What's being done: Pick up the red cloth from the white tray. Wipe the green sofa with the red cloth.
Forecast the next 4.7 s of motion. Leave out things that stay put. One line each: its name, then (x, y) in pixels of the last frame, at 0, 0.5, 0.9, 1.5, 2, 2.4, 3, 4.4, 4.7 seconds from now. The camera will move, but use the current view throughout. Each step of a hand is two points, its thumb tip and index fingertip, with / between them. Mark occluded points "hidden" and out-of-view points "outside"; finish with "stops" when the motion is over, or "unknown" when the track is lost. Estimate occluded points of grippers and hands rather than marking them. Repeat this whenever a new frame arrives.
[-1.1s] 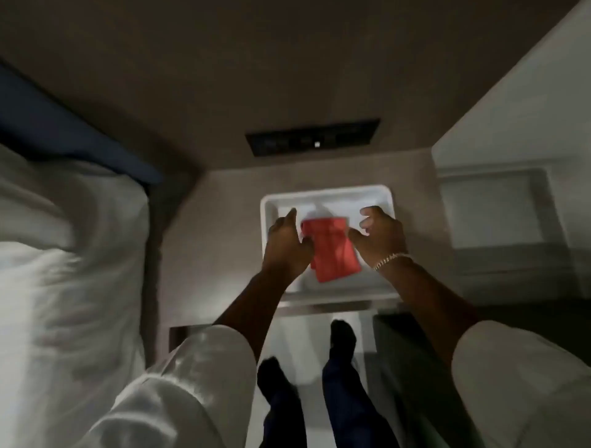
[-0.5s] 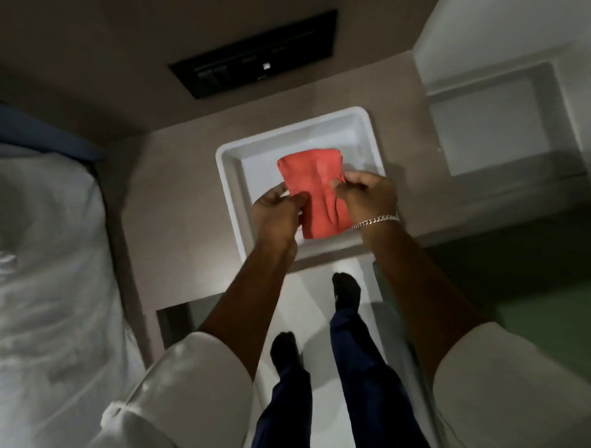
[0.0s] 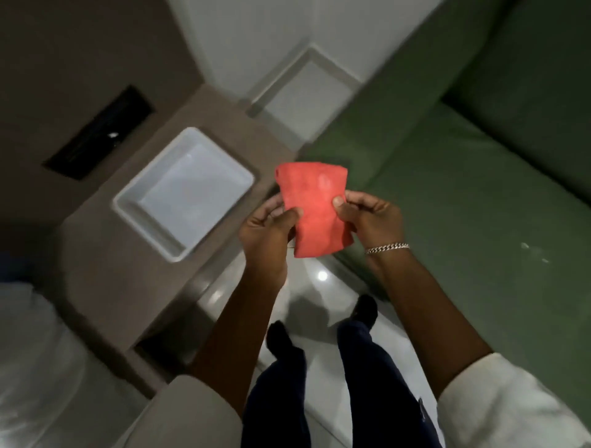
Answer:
red cloth: (315, 208) (518, 285) (528, 287) (557, 243) (554, 228) outside outside outside outside
left hand: (298, 214)/(292, 199) (508, 283)/(492, 265) (482, 252)/(480, 228) (474, 251)/(474, 220) (480, 255)/(478, 224) (569, 330)/(568, 298) outside outside outside
right hand: (334, 204)/(335, 198) (533, 286)/(533, 282) (512, 288)/(522, 266) (529, 237)/(544, 224) (535, 232)/(544, 213) outside outside outside outside

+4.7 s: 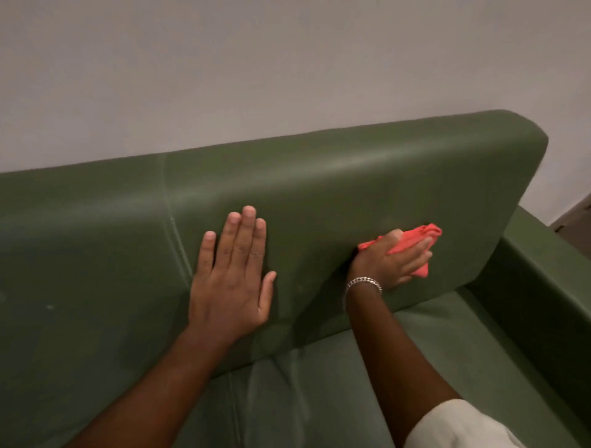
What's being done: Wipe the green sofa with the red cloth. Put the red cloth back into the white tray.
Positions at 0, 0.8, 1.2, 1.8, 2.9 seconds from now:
red cloth: (404, 248) (99, 278) (49, 319) hidden hidden
left hand: (271, 267)/(255, 213) outside outside unknown
right hand: (399, 232)/(427, 235) (66, 286)/(118, 247) (16, 299)/(88, 291) unknown

